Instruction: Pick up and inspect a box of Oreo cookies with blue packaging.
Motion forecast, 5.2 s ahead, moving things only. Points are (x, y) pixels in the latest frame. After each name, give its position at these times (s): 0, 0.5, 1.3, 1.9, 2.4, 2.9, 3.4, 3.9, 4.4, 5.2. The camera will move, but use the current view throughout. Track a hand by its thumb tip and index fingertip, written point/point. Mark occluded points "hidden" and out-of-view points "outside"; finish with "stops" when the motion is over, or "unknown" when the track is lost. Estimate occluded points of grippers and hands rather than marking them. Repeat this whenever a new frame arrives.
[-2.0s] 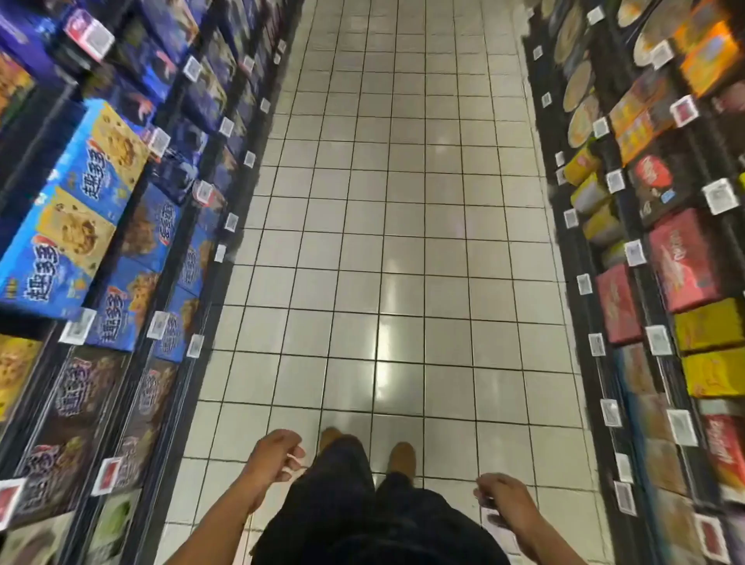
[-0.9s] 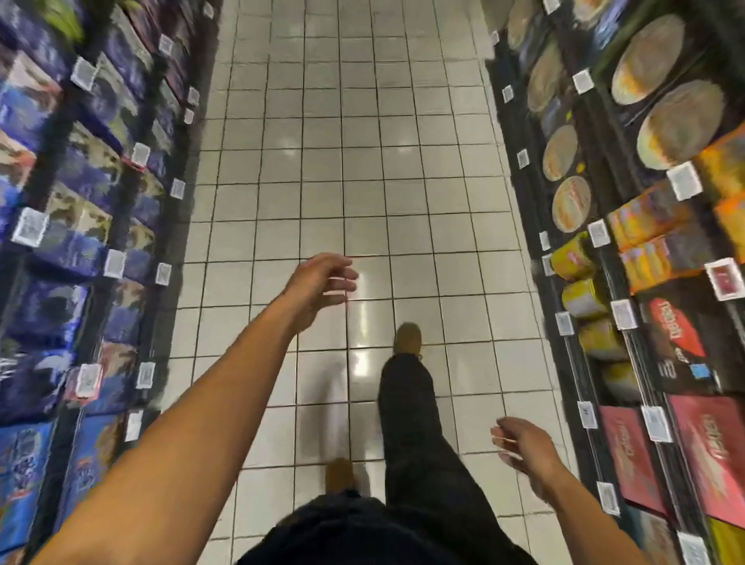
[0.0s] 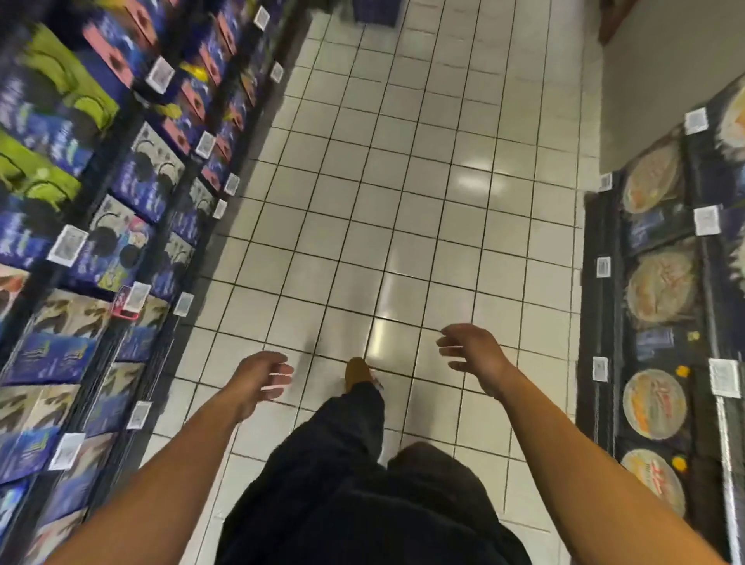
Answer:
left hand: (281, 360)/(288, 362) (375, 84)/(383, 90) outside outside outside unknown
right hand: (448, 330)/(440, 333) (483, 204)/(476, 208) outside outside outside unknown

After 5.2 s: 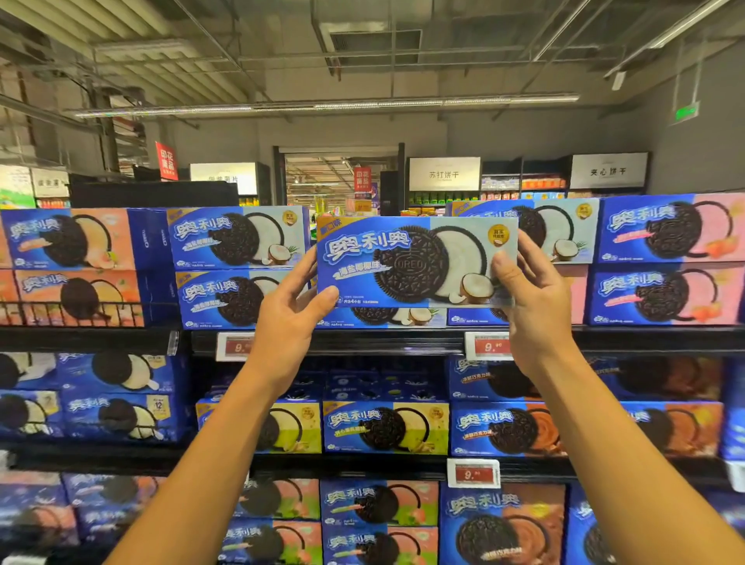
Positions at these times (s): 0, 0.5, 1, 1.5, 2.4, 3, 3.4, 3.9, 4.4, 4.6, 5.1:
blue coconut Oreo box: (417, 261) (425, 283) (439, 290) (425, 290) (419, 275) (482, 258) (526, 258) (554, 295) (547, 312) (525, 307) (492, 308)
left hand: (337, 291)/(326, 246) (420, 346)/(397, 264) (455, 358)/(432, 267) (425, 358)/(407, 270) (341, 272)/(333, 249) (378, 264)/(369, 257) (431, 271)/(413, 243) (460, 265)/(472, 254) (448, 281)/(498, 304) (430, 298)/(457, 317) (401, 301)/(433, 328)
right hand: (495, 258)/(503, 230) (482, 287)/(455, 283) (468, 298)/(443, 296) (467, 297)/(440, 296) (497, 259)/(516, 238) (562, 290)/(598, 235) (607, 289)/(646, 235) (641, 263)/(629, 263) (636, 269)/(611, 281) (620, 266)/(608, 283) (587, 267)/(572, 284)

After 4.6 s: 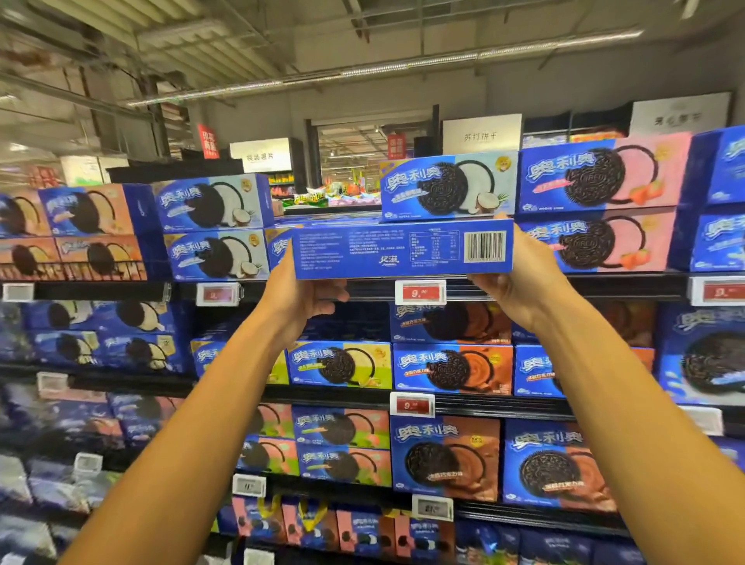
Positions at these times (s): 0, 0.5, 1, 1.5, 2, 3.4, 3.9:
blue coconut Oreo box: (403, 249) (375, 250) (350, 246) (309, 249) (302, 258) (342, 261) (344, 267)
left hand: (319, 242)/(343, 258) (302, 247)/(324, 268) (285, 255)/(308, 259) (285, 273)/(304, 270) (275, 267)/(290, 268) (276, 291)/(256, 244) (264, 272)/(266, 249)
right hand: (482, 210)/(469, 225) (448, 212)/(437, 227) (432, 216)/(417, 206) (319, 235)/(323, 197) (305, 245)/(308, 203) (432, 253)/(417, 242) (437, 234)/(389, 247)

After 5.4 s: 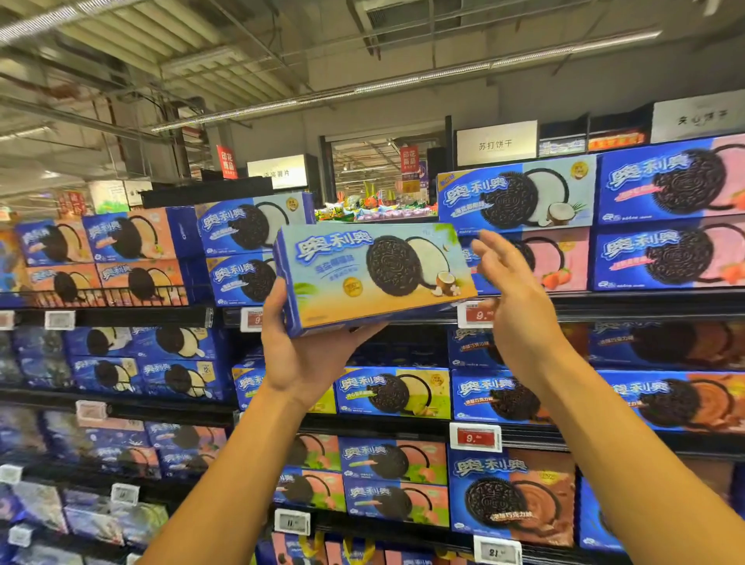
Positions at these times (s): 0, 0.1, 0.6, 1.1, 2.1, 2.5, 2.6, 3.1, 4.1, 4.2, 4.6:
blue coconut Oreo box: (377, 275) (377, 277) (407, 283) (405, 290) (408, 292) (411, 307) (412, 303) (410, 291) (401, 277) (397, 272) (396, 282)
left hand: (303, 272)/(354, 252) (302, 276)/(356, 255) (311, 292)/(346, 276) (311, 295)/(347, 280) (305, 299)/(336, 285) (324, 311)/(340, 284) (325, 310)/(339, 280) (322, 312)/(332, 269) (331, 303)/(351, 290) (332, 300)/(347, 293) (327, 302)/(347, 293)
right hand: (484, 250)/(473, 228) (480, 258)/(477, 241) (490, 285)/(482, 260) (490, 294)/(484, 267) (498, 287)/(479, 260) (508, 294)/(499, 260) (510, 295)/(502, 260) (515, 300)/(518, 261) (490, 290)/(494, 249) (471, 292)/(486, 245) (470, 313)/(478, 258)

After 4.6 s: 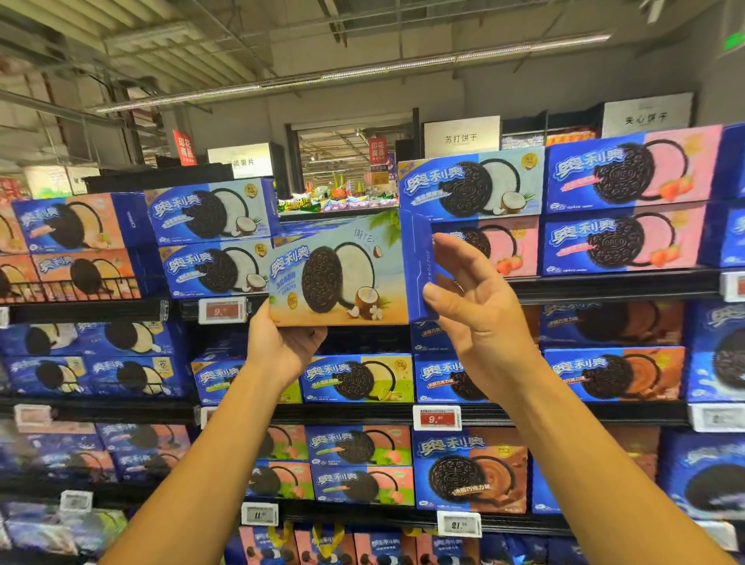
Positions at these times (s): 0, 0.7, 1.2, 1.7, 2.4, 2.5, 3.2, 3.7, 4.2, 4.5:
blue coconut Oreo box: (355, 268) (391, 270) (389, 271) (406, 258) (390, 274) (384, 274) (366, 286) (362, 295) (344, 285) (316, 284)
left hand: (287, 290)/(308, 280) (312, 284)/(312, 269) (356, 290)/(345, 258) (315, 287)/(341, 278) (280, 283)/(304, 269) (275, 281)/(297, 265) (255, 292)/(271, 265) (283, 307)/(288, 273) (253, 302)/(256, 272) (223, 299)/(250, 284)
right hand: (423, 295)/(432, 242) (493, 291)/(502, 253) (347, 283)/(375, 242) (436, 253)/(418, 245) (493, 258)/(452, 248) (488, 265)/(457, 253) (443, 287)/(433, 265) (438, 293)/(419, 278) (421, 273)/(418, 258) (398, 278)/(391, 253)

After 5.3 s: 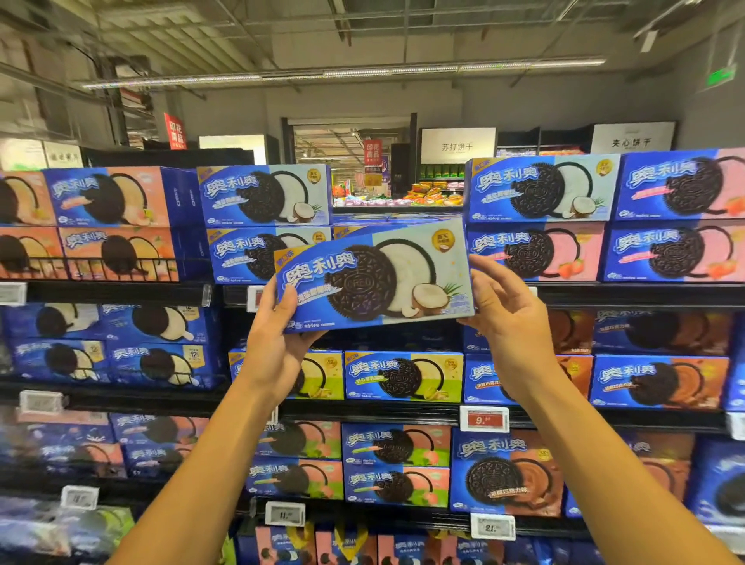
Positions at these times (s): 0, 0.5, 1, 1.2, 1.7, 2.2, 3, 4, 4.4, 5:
blue coconut Oreo box: (376, 276) (386, 287) (387, 287) (386, 279) (386, 284) (379, 292) (398, 262) (401, 187) stops
left hand: (293, 289)/(297, 268) (312, 310)/(284, 263) (303, 290)/(283, 249) (297, 286)/(284, 249) (264, 253)/(295, 273) (268, 268)/(288, 269) (310, 265)/(309, 236) (328, 187)/(328, 172) (330, 192)/(320, 176) (341, 199)/(327, 172)
right hand: (474, 278)/(465, 259) (465, 305)/(474, 272) (477, 293)/(475, 266) (479, 283)/(476, 262) (491, 258)/(466, 262) (477, 277)/(457, 277) (491, 259)/(489, 246) (467, 193)/(470, 176) (453, 201)/(458, 185) (451, 201)/(463, 179)

